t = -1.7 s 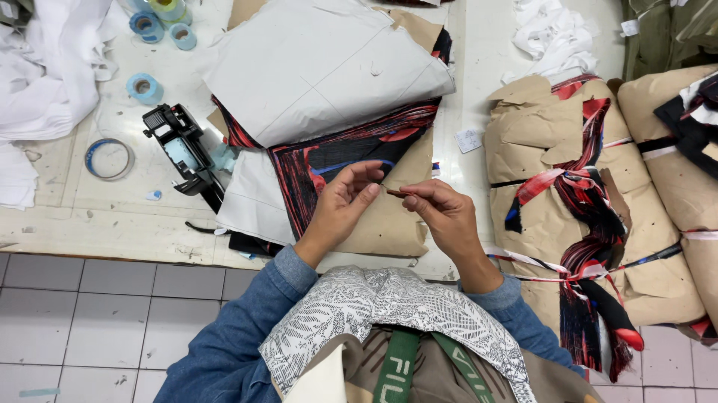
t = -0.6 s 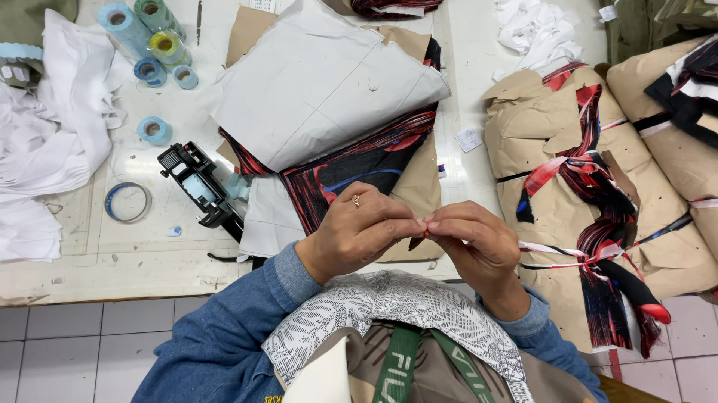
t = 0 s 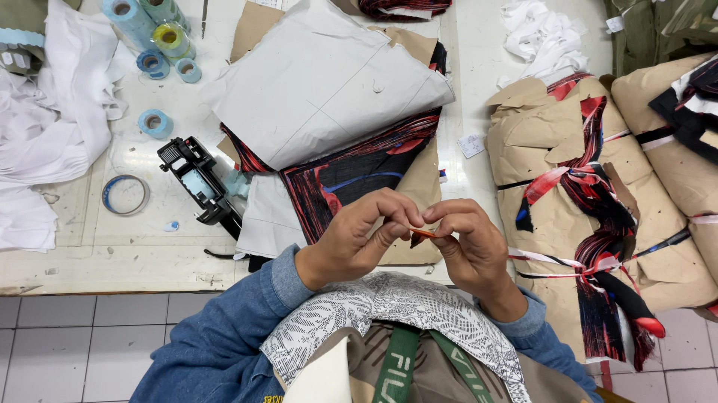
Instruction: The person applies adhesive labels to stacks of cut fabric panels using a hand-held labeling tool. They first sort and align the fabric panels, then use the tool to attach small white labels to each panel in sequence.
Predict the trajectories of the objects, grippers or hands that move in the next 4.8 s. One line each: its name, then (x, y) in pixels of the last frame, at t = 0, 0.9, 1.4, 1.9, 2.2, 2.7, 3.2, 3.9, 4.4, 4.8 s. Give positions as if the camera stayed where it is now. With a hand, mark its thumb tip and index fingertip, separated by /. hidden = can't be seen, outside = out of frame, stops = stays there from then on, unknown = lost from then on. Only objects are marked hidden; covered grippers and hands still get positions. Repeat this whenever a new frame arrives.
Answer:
orange rubber finger cot: (421, 234) (408, 234) (410, 228) (390, 241) (382, 253) (395, 214) (412, 193) (403, 186) (386, 201) (344, 217)
left hand: (408, 227)/(410, 234) (398, 222)/(406, 221) (403, 243)/(411, 238) (382, 247)/(368, 257) (376, 244)/(374, 258) (385, 225)/(402, 222) (405, 201)/(420, 203) (386, 240)/(404, 193) (358, 283)/(396, 200) (319, 312)/(354, 215)
right hand: (437, 237)/(439, 241) (417, 236)/(416, 245) (419, 218)/(414, 229) (387, 226)/(395, 241) (377, 234)/(382, 239) (414, 226)/(409, 214) (430, 198)/(429, 201) (435, 214)/(430, 207) (470, 294)/(441, 272) (397, 374)/(365, 359)

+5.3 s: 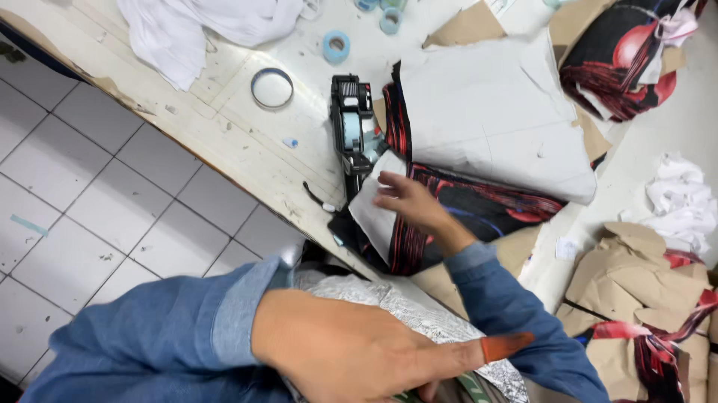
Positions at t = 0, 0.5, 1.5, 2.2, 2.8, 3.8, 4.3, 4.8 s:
black hand-held labeling gun: (352, 127) (360, 127) (560, 335) (645, 374) outside (552, 280) (539, 271) (562, 314)
orange rubber finger cot: (505, 346) (408, 285) outside (506, 270) (585, 337) (491, 250) (493, 235) (495, 223)
light blue label backing strip: (376, 146) (396, 183) (431, 246) (423, 237) (462, 245) (419, 223) (401, 200) (289, 151)
left hand: outside/(521, 346) (378, 324)/(427, 288) outside (476, 298)/(512, 274) (575, 401)/(583, 337) (473, 280)/(486, 263) (475, 272)/(455, 272) (327, 35)/(313, 49)
right hand: (377, 208)/(381, 180) (347, 184)/(344, 177) (517, 369)/(516, 366) outside/(584, 389) outside (495, 329)/(498, 298) (481, 307)/(477, 295) (513, 359)/(521, 353)

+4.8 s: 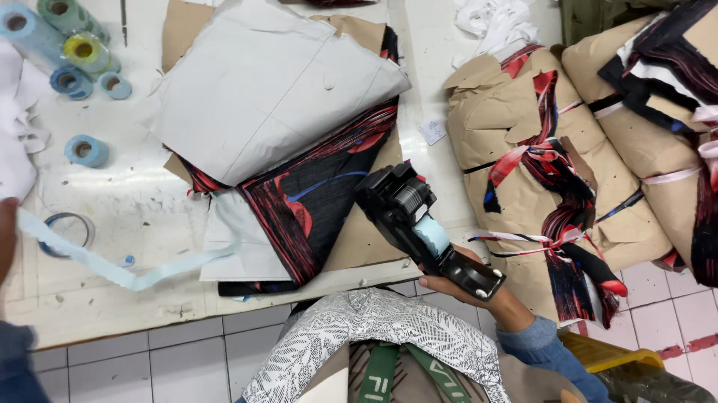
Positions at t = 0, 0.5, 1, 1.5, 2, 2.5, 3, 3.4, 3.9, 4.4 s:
black hand-held labeling gun: (417, 226) (445, 235) (452, 223) (445, 219) (444, 242) (430, 234) (431, 228) (425, 226) (429, 233) (432, 216)
orange rubber finger cot: (333, 186) (336, 172) (309, 182) (311, 162) (434, 177) (417, 199) (415, 205) hidden hidden hidden
light blue label backing strip: (123, 276) (109, 240) stops
left hand: (14, 179)/(24, 196) (356, 214)/(335, 176) (316, 239)/(311, 183) (344, 208)/(315, 162) (411, 188)/(437, 186) (426, 219)/(426, 209) (422, 221)/(423, 238) (419, 218)/(420, 236) (421, 224)/(421, 245) (421, 215)/(422, 235)
right hand: (422, 287)/(426, 275) (470, 278)/(477, 269) (454, 268)/(461, 266) (447, 261)/(455, 259) (472, 257)/(462, 233) (461, 235)/(468, 195) (449, 240)/(456, 258) (446, 237)/(452, 253) (453, 236)/(449, 258) (454, 224)/(452, 249)

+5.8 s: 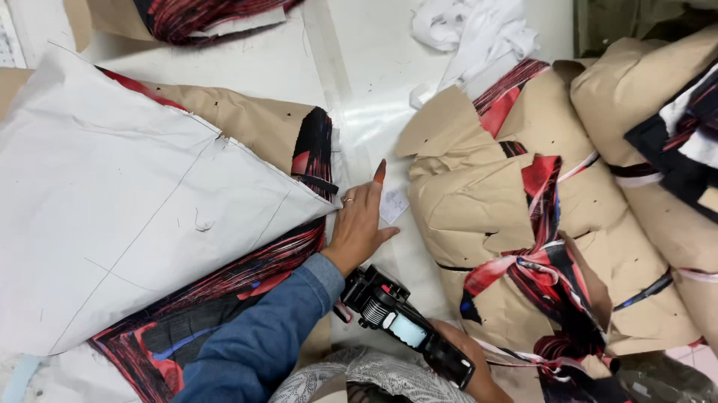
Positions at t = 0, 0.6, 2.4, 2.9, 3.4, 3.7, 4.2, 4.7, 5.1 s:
black hand-held labeling gun: (398, 319) (398, 334) hidden hidden (396, 323) (398, 326) (399, 323) (381, 392) (391, 389)
orange rubber finger cot: (380, 171) (368, 178) (400, 171) (404, 179) (388, 160) (383, 145) (395, 163) (380, 316) (366, 348)
small white paper note: (394, 205) (386, 208) (400, 193) (395, 204) (390, 193) (379, 203) (372, 203) (364, 204) (364, 204)
left hand: (397, 240)/(382, 173) (385, 235)/(370, 176) (392, 206)/(401, 178) (376, 219)/(407, 183) (372, 208)/(390, 167) (361, 201)/(386, 148) (390, 210)/(398, 165) (364, 350)/(382, 310) (376, 390)/(385, 351)

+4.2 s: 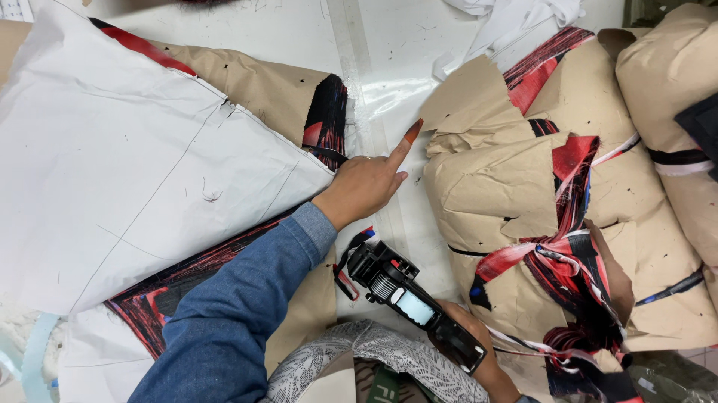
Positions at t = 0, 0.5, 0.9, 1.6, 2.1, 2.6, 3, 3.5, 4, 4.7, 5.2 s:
black hand-held labeling gun: (406, 298) (384, 364) (394, 362) (380, 386) (380, 380) (381, 378) (379, 380) (379, 378) stops
orange rubber finger cot: (414, 131) (388, 290) (371, 320) hidden hidden hidden hidden hidden hidden hidden hidden
left hand: (405, 182)/(418, 134) (369, 323)/(390, 285) (379, 362)/(390, 324) (378, 358)/(384, 369) (377, 350)/(384, 361) (377, 354)/(383, 365) (377, 358)/(383, 370) (377, 352)/(382, 363) stops
right hand: (432, 339)/(433, 308) (432, 373)/(423, 331) (420, 340)/(437, 304) outside outside outside outside outside outside outside outside

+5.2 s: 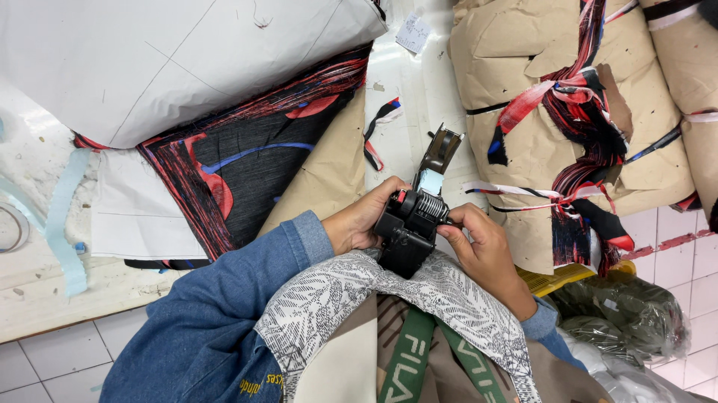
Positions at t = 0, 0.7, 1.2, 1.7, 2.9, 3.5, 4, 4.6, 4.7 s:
black hand-held labeling gun: (417, 209) (419, 207) (412, 204) (376, 247) (349, 177) (363, 179) (381, 174) (325, 201) (359, 185)
orange rubber finger cot: hidden hidden (400, 136) (313, 156) (221, 175) (241, 193) (256, 207) (228, 176) hidden
black and red patterned fabric panels: (242, 154) (242, 154) (242, 154) (242, 154) (280, 186) (276, 181) (274, 187) (269, 186) (275, 181)
left hand: (411, 195)/(412, 212) (411, 193)/(414, 210) (406, 198)/(403, 155) (339, 207)/(335, 157) (259, 191)/(235, 179) (280, 201)/(277, 201) (308, 220)/(306, 216) (263, 198)/(249, 190) (276, 205)/(267, 200)
right hand: (443, 232)/(446, 233) (445, 231)/(447, 234) (468, 214)/(482, 193) (410, 262)/(392, 247) (369, 219)/(378, 217) (367, 228)/(380, 223) (371, 224)/(384, 230) (343, 244)/(365, 243) (362, 233)/(378, 232)

